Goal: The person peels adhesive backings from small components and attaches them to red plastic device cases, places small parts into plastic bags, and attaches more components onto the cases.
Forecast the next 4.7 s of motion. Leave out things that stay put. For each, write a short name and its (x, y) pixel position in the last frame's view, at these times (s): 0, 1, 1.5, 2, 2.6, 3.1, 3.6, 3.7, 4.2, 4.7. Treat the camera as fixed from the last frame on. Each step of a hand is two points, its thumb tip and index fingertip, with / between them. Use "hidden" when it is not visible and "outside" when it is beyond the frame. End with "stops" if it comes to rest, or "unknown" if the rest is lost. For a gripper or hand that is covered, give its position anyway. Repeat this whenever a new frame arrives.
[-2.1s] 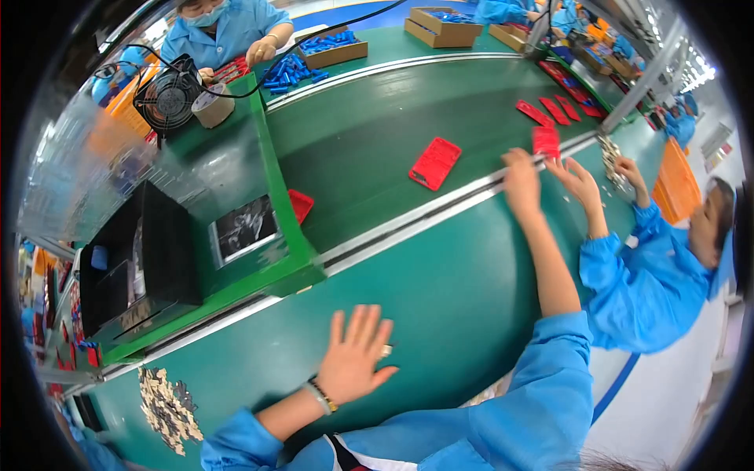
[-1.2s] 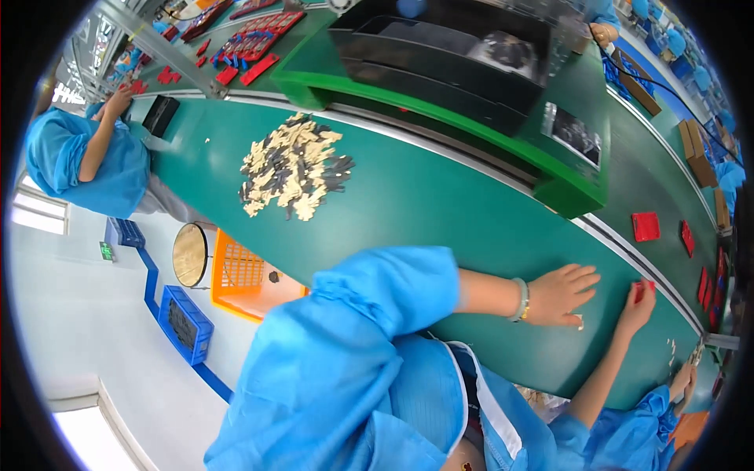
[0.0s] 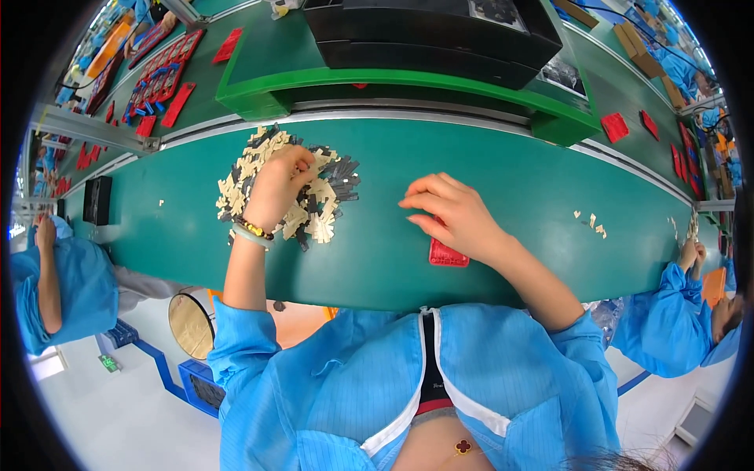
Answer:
small black adhesive component: hidden hidden hidden hidden (338, 178) (433, 211) (460, 253) (461, 253) (456, 215) (452, 188)
left hand: (309, 173)/(307, 161) (325, 195)/(326, 184) (322, 200)/(332, 190) (311, 183)/(307, 173) (331, 185)/(329, 178) (428, 221)/(428, 211) (449, 256)/(457, 242) (449, 257)/(459, 243) (445, 226)/(463, 214) (449, 240)/(454, 211)
right hand: (417, 221)/(410, 206) (432, 228)/(426, 219) (371, 216)/(359, 199) (370, 207)/(361, 193) (347, 186)/(342, 166) (439, 214)/(434, 207) (467, 256)/(480, 241) (464, 262)/(475, 248) (474, 233)/(480, 222) (458, 184)/(461, 190)

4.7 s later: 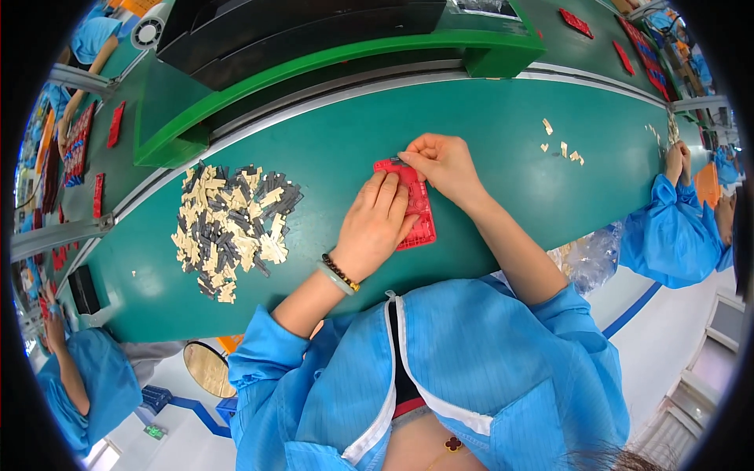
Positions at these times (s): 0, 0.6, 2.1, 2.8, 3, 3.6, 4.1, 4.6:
red plastic device case: (576, 22) (576, 22) (576, 22) (576, 22) (576, 22) (602, 74) (416, 220) (408, 243)
small black adhesive component: hidden hidden hidden hidden hidden hidden (323, 218) (388, 207)
left hand: (410, 217)/(405, 185) (414, 214)/(406, 188) (408, 193)/(406, 162) (251, 204)/(227, 177) (234, 237)/(233, 232) (243, 221)/(236, 222) (314, 221)/(314, 208) (389, 213)/(387, 205)
right hand: (402, 155)/(408, 160) (404, 160)/(409, 163) (433, 204)/(433, 192) (420, 83)/(412, 67) (558, 75)/(553, 64) (597, 95)/(602, 87) (398, 220)/(389, 211) (409, 211)/(394, 195)

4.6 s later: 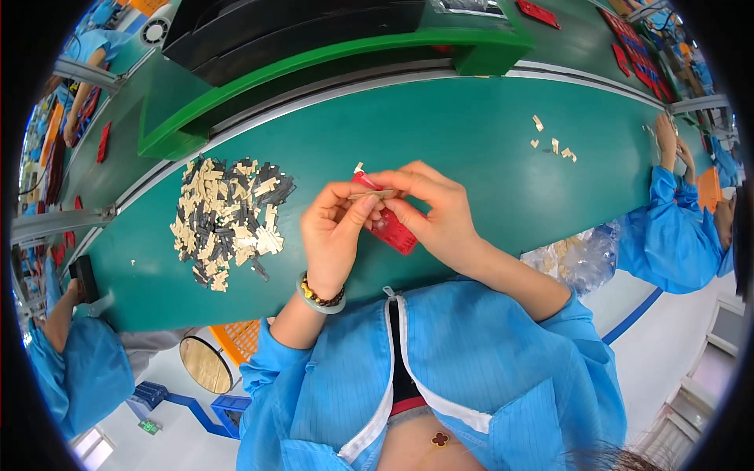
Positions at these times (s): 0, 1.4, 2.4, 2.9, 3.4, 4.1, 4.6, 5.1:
red plastic device case: (386, 219) (386, 219) (386, 219) (357, 225) (366, 222) (371, 218) (328, 138) hidden
small black adhesive component: (372, 194) (389, 205) (370, 207) (367, 182) (368, 185) hidden hidden hidden
left hand: (372, 201)/(371, 193) (387, 214)/(388, 207) (364, 213)/(365, 196) (367, 227)/(366, 201) (381, 230)/(376, 204) (378, 210)/(374, 179) (292, 209)/(263, 170) (230, 222)/(229, 218)
right hand: (392, 199)/(377, 182) (404, 209)/(397, 196) (427, 217)/(430, 200) (376, 173)/(380, 177) (376, 180)/(380, 183) (398, 228)/(395, 213) (331, 196)/(329, 186) (579, 84)/(577, 75)

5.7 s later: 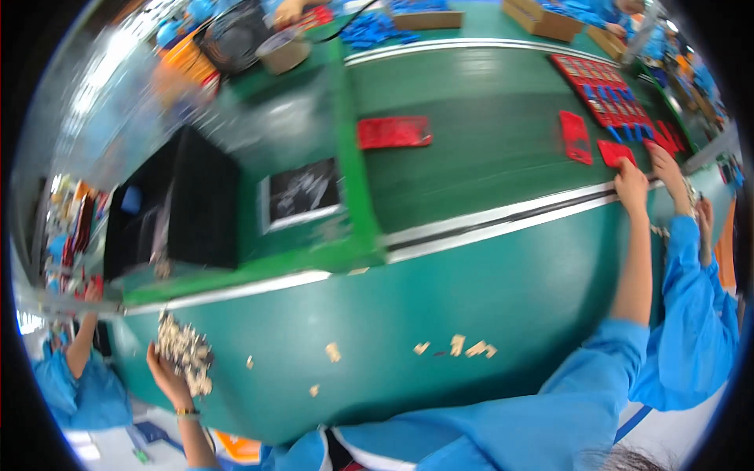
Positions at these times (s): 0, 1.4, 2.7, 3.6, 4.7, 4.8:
red plastic device case: (616, 154) (270, 395) (270, 395) (270, 395) (296, 401) (297, 402)
small black adhesive component: hidden (241, 388) (268, 415) hidden (285, 372) (286, 372)
left hand: (160, 355)/(152, 342) (234, 383)/(239, 380) (268, 417)/(259, 419) (263, 395)/(256, 377) (296, 405)/(285, 387) (295, 406)/(285, 389)
right hand: (621, 175)/(620, 165) (242, 392)/(238, 383) (276, 423)/(275, 417) (267, 400)/(260, 397) (287, 370)/(294, 371) (288, 371)/(294, 370)

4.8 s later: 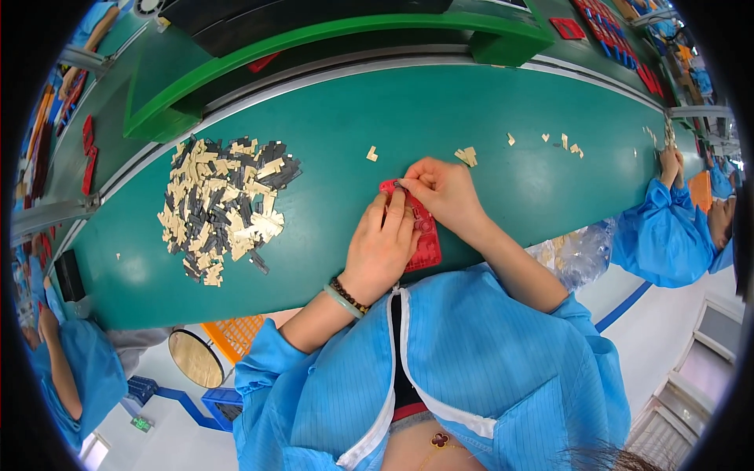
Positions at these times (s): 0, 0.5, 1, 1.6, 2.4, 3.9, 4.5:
red plastic device case: (413, 224) (408, 223) (413, 230) (368, 48) hidden hidden hidden
small black adhesive component: hidden hidden hidden hidden hidden (495, 149) (305, 145)
left hand: (412, 230)/(408, 203) (409, 223)/(410, 191) (412, 223)/(416, 189) (323, 194)/(288, 147) (254, 219)/(209, 205) (494, 158)/(491, 150) (309, 152)/(308, 146)
right hand: (405, 182)/(410, 181) (443, 202)/(446, 190) (431, 276)/(420, 264) (388, 69)/(391, 54) (598, 194)/(612, 193) (610, 89)/(611, 82) (608, 104)/(616, 93)

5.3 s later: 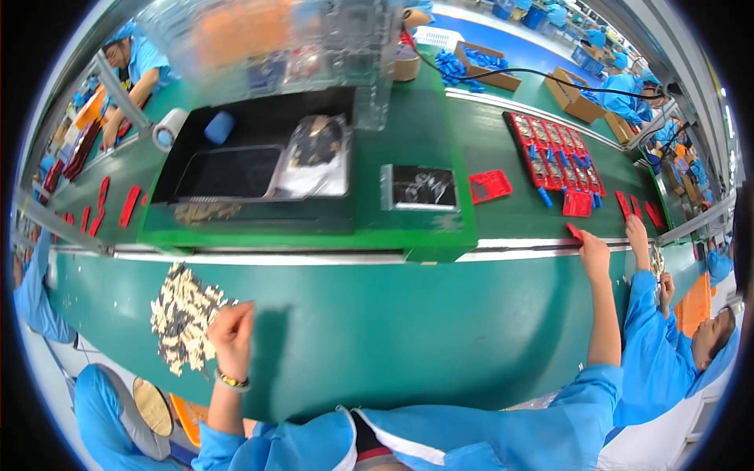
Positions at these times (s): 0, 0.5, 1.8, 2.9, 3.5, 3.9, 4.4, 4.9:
red plastic device case: (576, 233) (355, 355) (321, 376) (321, 376) (321, 376) (327, 373) stops
small black adhesive component: (282, 328) (301, 346) (342, 387) (335, 384) (332, 327) (334, 328) stops
left hand: (248, 314)/(250, 308) (299, 350)/(298, 334) (329, 410)/(325, 407) (328, 383)/(329, 378) (318, 360)/(319, 340) (336, 372)/(335, 351) stops
right hand: (584, 245)/(582, 234) (376, 345)/(387, 316) (347, 383)/(343, 377) (345, 397)/(354, 391) (335, 331)/(340, 331) (338, 322)/(344, 326) (337, 325)/(343, 329) (359, 335)/(361, 328)

